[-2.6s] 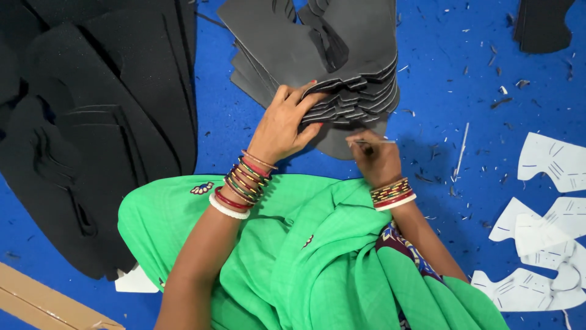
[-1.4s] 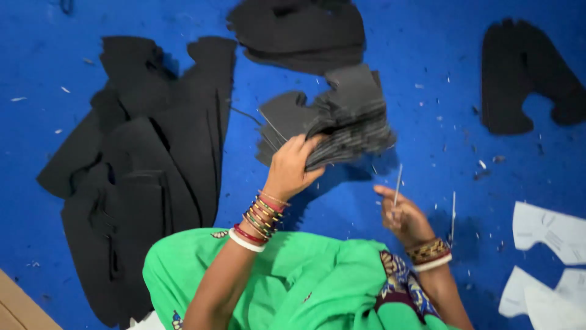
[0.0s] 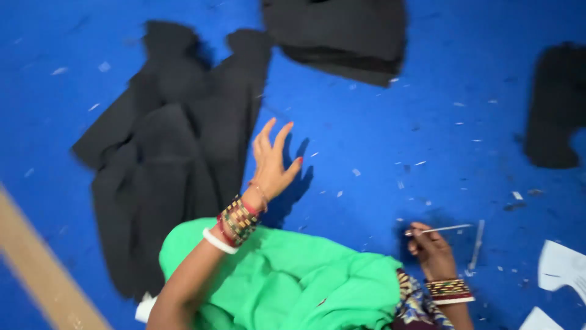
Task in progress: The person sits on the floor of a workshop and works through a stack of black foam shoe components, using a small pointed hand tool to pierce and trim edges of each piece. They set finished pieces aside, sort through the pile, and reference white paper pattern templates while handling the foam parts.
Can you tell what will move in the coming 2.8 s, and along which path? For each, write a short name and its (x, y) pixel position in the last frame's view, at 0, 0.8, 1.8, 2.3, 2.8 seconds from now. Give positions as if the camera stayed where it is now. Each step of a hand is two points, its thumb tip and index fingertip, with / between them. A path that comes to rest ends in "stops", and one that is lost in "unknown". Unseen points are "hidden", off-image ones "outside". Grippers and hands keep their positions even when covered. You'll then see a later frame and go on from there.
loose pile of black foam shoe uppers: (174, 151) (174, 151) (174, 158) (183, 140) (193, 127)
left hand: (300, 160)/(289, 124) (188, 242)/(129, 231) (180, 241)/(147, 218) (241, 185)/(179, 155) (241, 170)/(200, 134)

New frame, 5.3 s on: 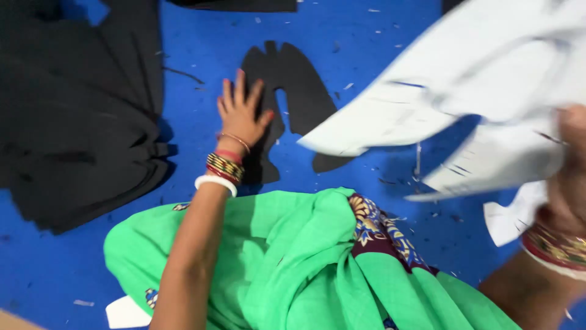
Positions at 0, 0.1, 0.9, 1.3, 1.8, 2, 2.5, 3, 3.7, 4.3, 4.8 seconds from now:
thin pointed marking tool: (560, 141) (537, 104) (320, 143) (319, 134) (317, 126) (317, 127) (316, 127) (317, 125) (315, 130) (351, 137) (302, 67)
white slotted shoe pattern template: (481, 96) (420, 84) (282, 97) (284, 88) (276, 87) (276, 87) (276, 86) (276, 87) (279, 90) (280, 91) (276, 94)
black foam shoe upper: (284, 103) (278, 95) (278, 89) (275, 89) (276, 87) (276, 87) hidden hidden hidden hidden hidden
left hand: (266, 112)/(253, 81) (264, 120)/(253, 90) (280, 154)/(236, 107) (271, 148)/(233, 108) (266, 147)/(229, 109) (266, 145)/(230, 110) (266, 145)/(235, 112) (268, 144)/(238, 115) (267, 99)/(281, 75) (290, 111)/(278, 73) (289, 115)/(278, 76)
right hand: (533, 101)/(527, 97) (487, 87)/(481, 79) (303, 141)/(334, 102) (304, 136)/(338, 92) (299, 129)/(329, 83) (300, 129)/(330, 84) (298, 130)/(330, 86) (299, 130)/(328, 85) (298, 134)/(324, 89) (338, 119)/(335, 105) (288, 76)/(286, 74)

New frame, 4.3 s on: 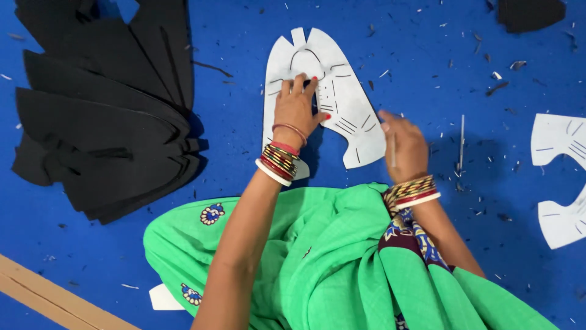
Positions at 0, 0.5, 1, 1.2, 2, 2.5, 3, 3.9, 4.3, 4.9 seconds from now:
thin pointed marking tool: (394, 148) (341, 70) (333, 73) (337, 63) (346, 59) (365, 53) (318, 32) (301, 41) (301, 35) (346, 51)
left hand: (327, 118)/(315, 78) (326, 122)/(314, 81) (328, 123)/(314, 82) (328, 123)/(315, 82) (327, 123)/(315, 82) (326, 122)/(314, 80) (326, 120)/(311, 79) (326, 118)/(310, 78) (326, 118)/(310, 79) (313, 141)/(291, 98)
right hand: (380, 129)/(377, 113) (325, 81)/(324, 78) (325, 81)/(325, 77) (327, 73)/(327, 69) (335, 71)/(334, 68) (350, 63)/(350, 60) (308, 45)/(306, 41) (293, 58)/(290, 54) (294, 48)/(292, 45) (319, 56)/(321, 51)

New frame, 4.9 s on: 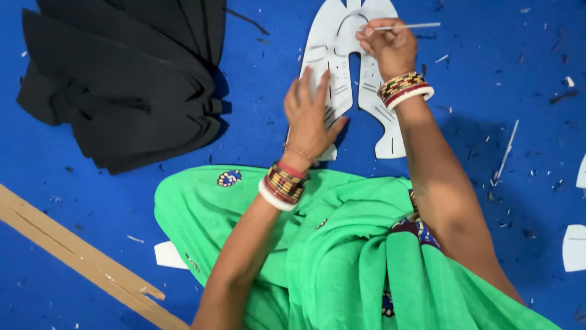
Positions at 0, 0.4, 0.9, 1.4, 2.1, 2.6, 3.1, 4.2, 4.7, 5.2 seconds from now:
thin pointed marking tool: (401, 27) (405, 28) (369, 48) (363, 55) (339, 45) (349, 54) (427, 78) hidden hidden hidden
white slotted shoe pattern template: (355, 66) (361, 69) (364, 84) (366, 83) (368, 83) (367, 82) (364, 81) hidden hidden (489, 99)
left hand: (347, 123)/(333, 73) (322, 149)/(309, 108) (318, 129)/(333, 101) (320, 128)/(332, 102) (322, 125)/(332, 101) (323, 123)/(331, 100) (321, 126)/(334, 94) outside (399, 20)/(391, 8) (149, 205)/(135, 196)
right hand: (370, 31)/(373, 25) (373, 32)/(377, 26) (353, 63)/(352, 61) (359, 70)/(353, 69) (324, 61)/(323, 58) (338, 63)/(336, 61) (387, 98)/(425, 70) unknown

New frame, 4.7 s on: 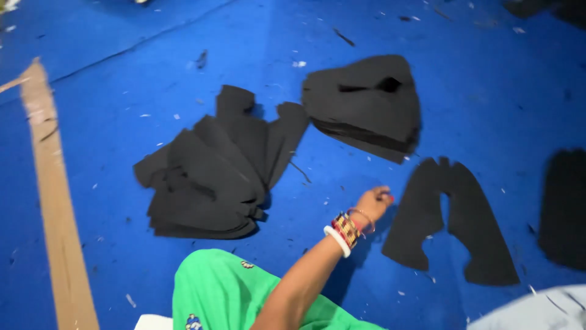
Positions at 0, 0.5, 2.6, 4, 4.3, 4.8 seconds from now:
thin pointed marking tool: hidden hidden hidden hidden outside (405, 212)
white slotted shoe pattern template: hidden (453, 274) hidden (578, 253) (500, 247) (357, 211)
black foam shoe upper: hidden hidden (335, 201) (377, 228) (366, 235) (357, 219)
left hand: (390, 196)/(386, 187) (163, 256)/(157, 244) (300, 207)/(303, 194) (338, 201)/(338, 181) (340, 216)/(336, 199) (318, 217)/(321, 206)

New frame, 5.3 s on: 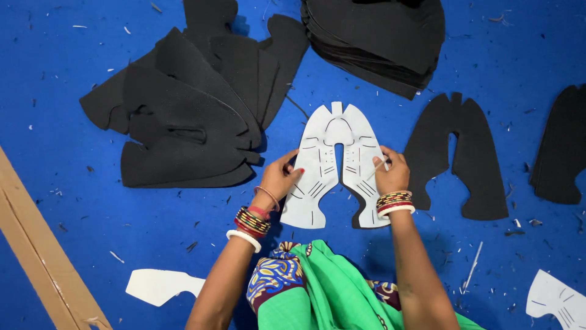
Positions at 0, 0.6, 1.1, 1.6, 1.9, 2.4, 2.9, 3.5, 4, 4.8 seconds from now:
thin pointed marking tool: (380, 163) (377, 167) (377, 164) (370, 171) (371, 182) (358, 227) (360, 228) (364, 187) (368, 147) (362, 149)
white slotted shoe pattern template: (338, 160) (338, 163) (339, 162) (337, 162) (337, 161) (338, 166) (337, 173) (334, 170) stops
left hand: (302, 172)/(297, 150) (302, 171)/(297, 150) (308, 166)/(306, 144) (327, 161)/(342, 138) (333, 163)/(344, 140) (347, 174)/(343, 144) (347, 183)/(342, 149) stops
right hand: (375, 157)/(382, 147) (373, 162)/(380, 151) (375, 162)/(381, 153) (374, 163)/(381, 153) (372, 172)/(383, 157) (348, 219)/(371, 199) (347, 232)/(366, 211) (380, 195)/(379, 183) (352, 148)/(353, 146) (355, 147)/(355, 147)

